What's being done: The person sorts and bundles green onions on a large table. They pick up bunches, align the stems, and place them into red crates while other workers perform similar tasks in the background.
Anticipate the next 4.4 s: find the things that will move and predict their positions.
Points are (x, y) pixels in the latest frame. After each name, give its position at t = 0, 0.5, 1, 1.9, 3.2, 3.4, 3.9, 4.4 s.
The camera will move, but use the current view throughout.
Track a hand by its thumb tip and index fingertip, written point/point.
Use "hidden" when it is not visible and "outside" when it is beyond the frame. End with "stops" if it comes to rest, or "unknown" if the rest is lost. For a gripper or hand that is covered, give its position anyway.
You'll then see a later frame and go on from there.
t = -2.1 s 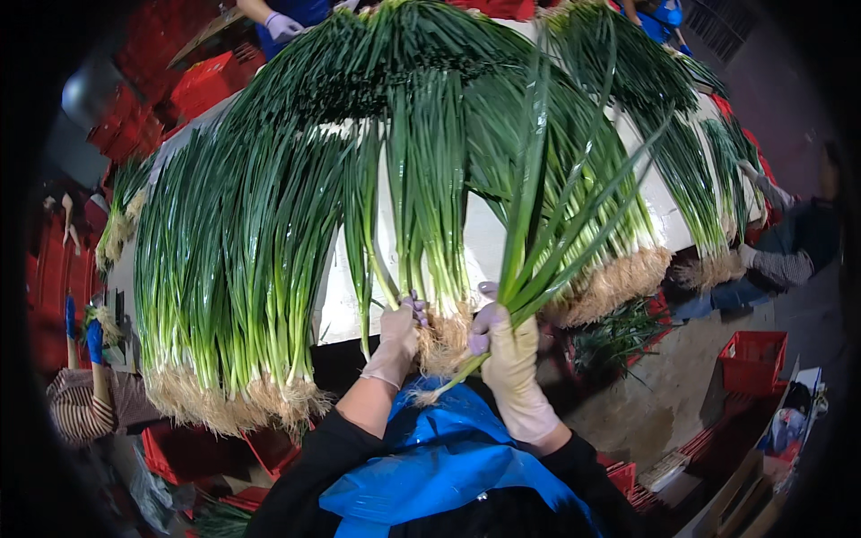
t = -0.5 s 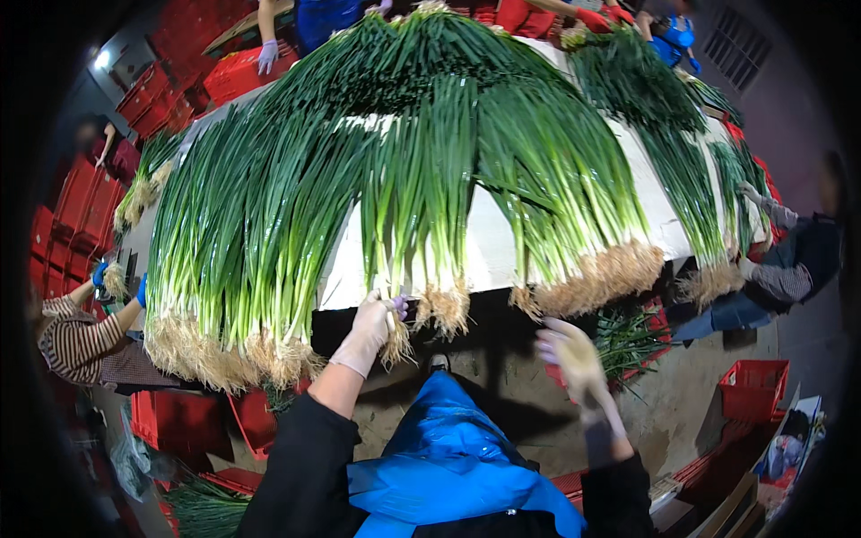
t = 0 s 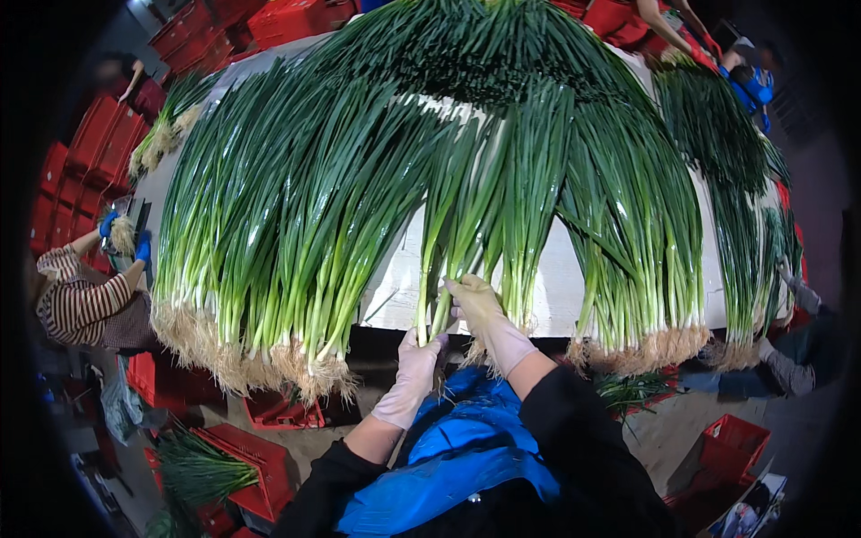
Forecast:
small bunch of green onions: (451, 235) (450, 236) (473, 239) (389, 236) (418, 224) (424, 216) (404, 220) (420, 218)
green onion leaf: hidden (483, 309) (565, 322) hidden hidden hidden hidden hidden
green onion leaf: hidden hidden hidden hidden hidden (466, 228) (454, 236) (450, 255)
left hand: (447, 337)/(441, 324) (449, 328)/(449, 325) (443, 328)/(431, 329) (421, 334)/(431, 331) (411, 325)/(428, 324) (411, 329)/(426, 328) (406, 322)/(395, 317) (430, 333)/(426, 327)
right hand: (449, 281)/(447, 284) (488, 338)/(471, 341) (555, 341)/(539, 333) (450, 269)/(445, 271) (460, 262)/(453, 261) (450, 258)/(445, 255) (430, 271)/(447, 263) (431, 274)/(434, 273)

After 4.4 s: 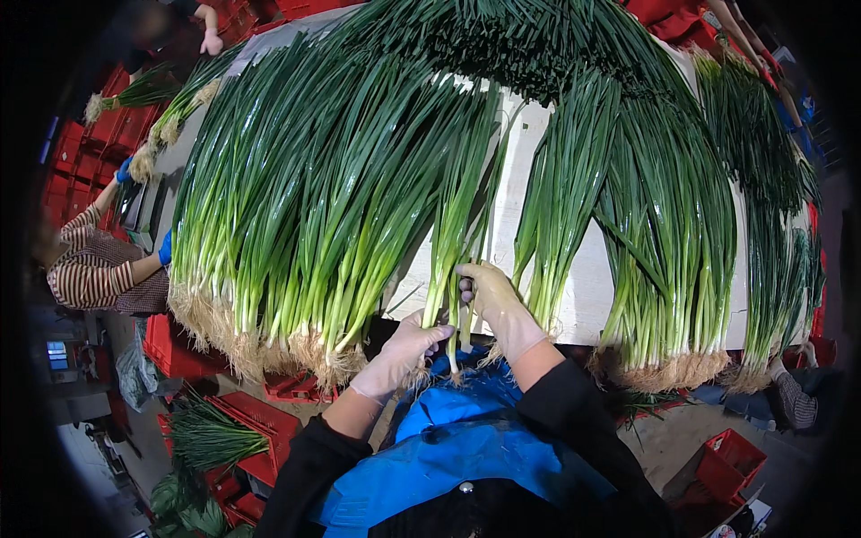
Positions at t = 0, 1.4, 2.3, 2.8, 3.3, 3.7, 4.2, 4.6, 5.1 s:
small bunch of green onions: (453, 222) (463, 219) (445, 248) (443, 247) (442, 240) (434, 247) (402, 272) (447, 231) (455, 236)
green onion leaf: (480, 249) (745, 375) hidden hidden hidden hidden hidden hidden hidden
left hand: (454, 330)/(449, 322) (452, 317)/(460, 303) (426, 350)/(435, 334) (411, 359)/(424, 337) (392, 385)/(408, 363) (383, 397)/(403, 375) (374, 392)/(385, 372) (423, 306)/(429, 278) (427, 323)/(436, 301)
right hand: (459, 267)/(462, 266) (761, 411)/(761, 402) (434, 268)/(432, 263) (499, 211)/(482, 217) (550, 160)/(525, 152) (530, 165)/(521, 164) (569, 168)/(569, 164) (452, 250)/(446, 247) (468, 272)/(457, 260)

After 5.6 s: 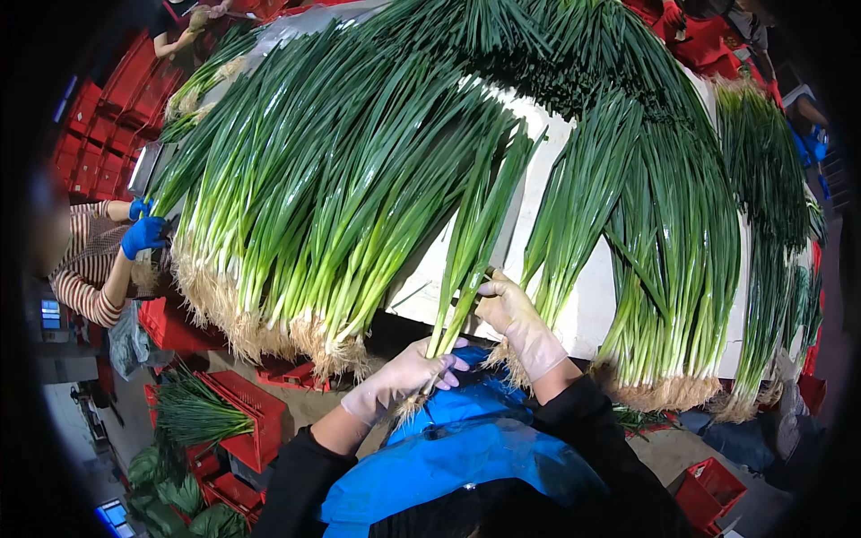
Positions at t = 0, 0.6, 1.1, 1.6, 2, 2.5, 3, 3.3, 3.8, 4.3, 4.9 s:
small bunch of green onions: (471, 249) (401, 212) (418, 216) hidden hidden hidden hidden hidden hidden hidden hidden
bunch of green onions: (576, 215) (576, 215) (576, 215) (583, 228) (570, 232) (576, 234) (577, 235) (577, 235) (577, 235) (573, 239) (565, 239)
single thin green onion: hidden hidden hidden hidden hidden hidden (520, 264) (528, 269) (565, 267) (630, 278) (623, 277)
pair of green onions: hidden hidden hidden hidden hidden (528, 236) (512, 227) (513, 230) (505, 220) (517, 226) (517, 226)
left hand: (456, 358)/(463, 342) (356, 330)/(346, 294) (390, 298)/(377, 261) (545, 313)/(544, 304) (515, 308)/(526, 297) (501, 319)/(499, 288) (480, 319)/(481, 296) (476, 307)/(486, 301) (480, 293)/(463, 278) (550, 330)/(537, 294) (504, 299)/(496, 288)
right hand: (480, 284)/(471, 263) (398, 199)/(398, 179) (536, 312)/(576, 285) (520, 351)/(550, 316) (549, 333)/(549, 319) (510, 307)/(519, 297) (505, 295)/(502, 286) (493, 320)/(485, 312) (544, 346)/(525, 339) (603, 325)/(591, 317) (588, 314)/(581, 306)

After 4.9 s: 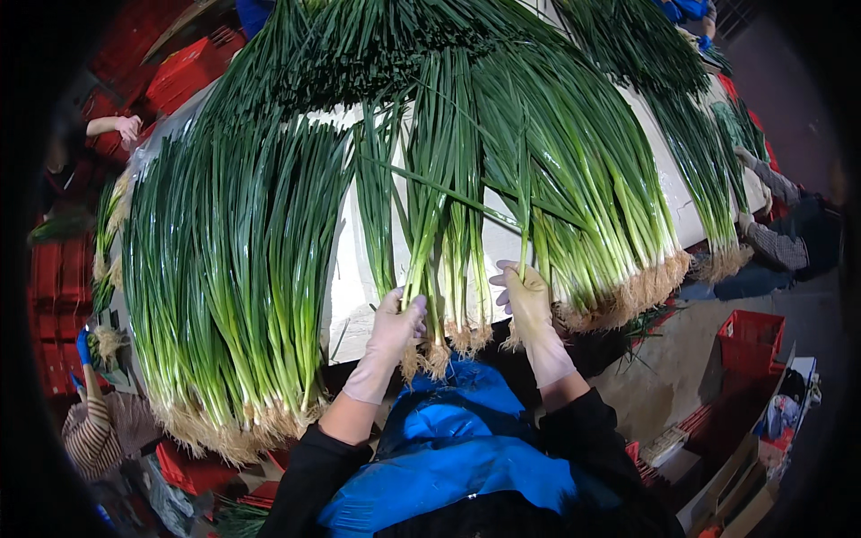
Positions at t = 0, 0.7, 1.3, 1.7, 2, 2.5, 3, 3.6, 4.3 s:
bunch of green onions: (441, 215) (454, 190) (445, 196) (441, 199) (447, 206) (443, 209) (434, 199) stops
single thin green onion: (523, 215) (676, 304) outside hidden hidden hidden hidden hidden hidden
pair of green onions: (378, 229) (378, 229) (378, 229) (378, 229) (378, 229) (369, 236) (357, 244) (362, 256) (359, 257)
left hand: (422, 299)/(414, 292) (418, 286)/(398, 276) (380, 249)/(385, 250) (411, 283)/(409, 285) (446, 322)/(430, 294) (398, 321)/(390, 306) (380, 347)/(384, 328) (378, 364)/(379, 359) (384, 376)/(384, 371)
right hand: (509, 269)/(499, 264) (680, 392)/(658, 374) outside (650, 460)/(649, 453) (504, 331)/(510, 306) (436, 308)/(441, 267) (454, 308)/(455, 282) (397, 243)/(400, 225) (381, 179)/(376, 177)

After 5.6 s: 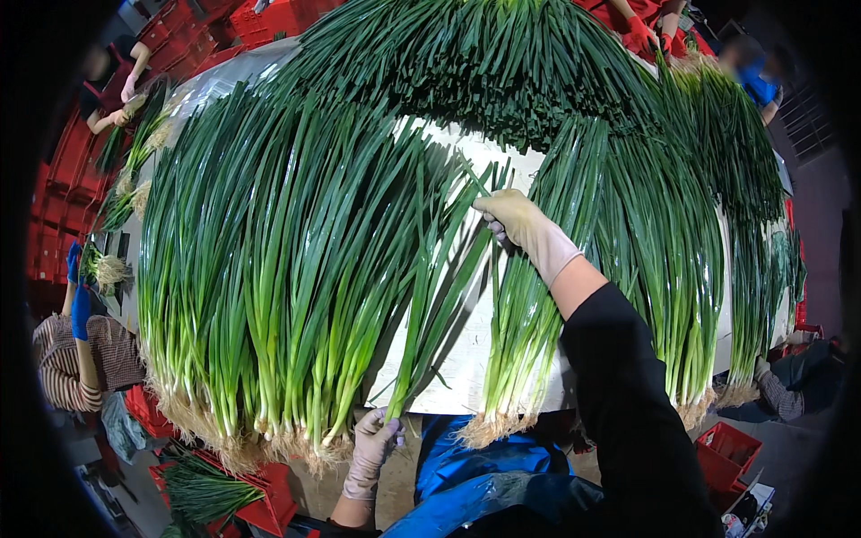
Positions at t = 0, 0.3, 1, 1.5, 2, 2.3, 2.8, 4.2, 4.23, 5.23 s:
bunch of green onions: (534, 282) (534, 282) (534, 282) (534, 282) (546, 296) (540, 289) (535, 284) (548, 289) (548, 289) (543, 302)
pair of green onions: (428, 309) (425, 310) (402, 312) (409, 309) hidden hidden hidden hidden hidden hidden
green onion leaf: hidden hidden hidden (490, 244) (490, 244) (490, 244) (490, 244) (474, 275) (478, 276) (507, 356)
left hand: (395, 421)/(397, 416) (393, 421)/(397, 415) (377, 414)/(376, 408) (409, 422)/(384, 393) (502, 382)/(505, 360) (479, 370)/(486, 356) (504, 368)/(490, 354) (490, 387)/(486, 356) (493, 389)/(485, 356) (503, 382)/(519, 375)
right hand: (475, 207)/(484, 216) (461, 206)/(461, 214) (518, 245)/(509, 259) (597, 469)/(607, 457) (530, 427)/(528, 405) (520, 395)/(529, 380) (505, 390)/(521, 364) (483, 349)/(503, 319) (486, 348)/(504, 322) (541, 385)/(526, 386)

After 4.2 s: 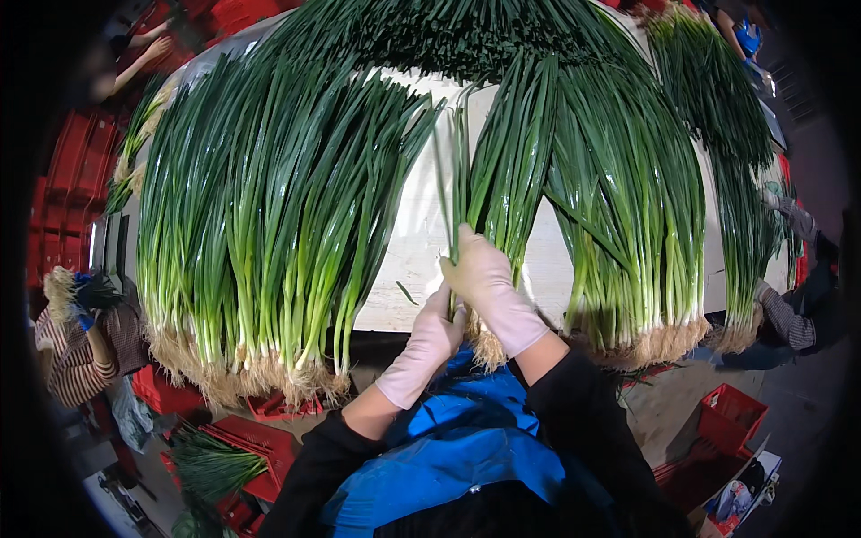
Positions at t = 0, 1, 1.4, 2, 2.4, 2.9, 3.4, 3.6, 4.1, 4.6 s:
bunch of green onions: (506, 202) (500, 211) (497, 217) (503, 213) (513, 206) stops
small bunch of green onions: hidden hidden hidden (456, 215) (461, 208) (470, 228) (438, 247) (435, 241) (428, 247) (430, 259)
green onion leaf: (444, 202) (470, 268) (484, 304) hidden hidden hidden hidden hidden hidden hidden
left hand: (461, 307)/(450, 272) (467, 295)/(486, 290) (478, 277)/(487, 281) (452, 290)/(442, 288) (452, 294)/(445, 286) (470, 311)/(470, 297) (399, 337)/(413, 327) (395, 365)/(405, 348) (400, 350)/(402, 327) (401, 361)/(396, 333)
right hand: (449, 262)/(467, 238) (501, 291)/(484, 290) (526, 377)/(507, 384) (661, 369)/(656, 366) (482, 320)/(499, 300) (452, 347)/(463, 330) (444, 269)/(433, 266) (418, 267)/(405, 260) (442, 269)/(474, 246) (414, 223)/(418, 221)

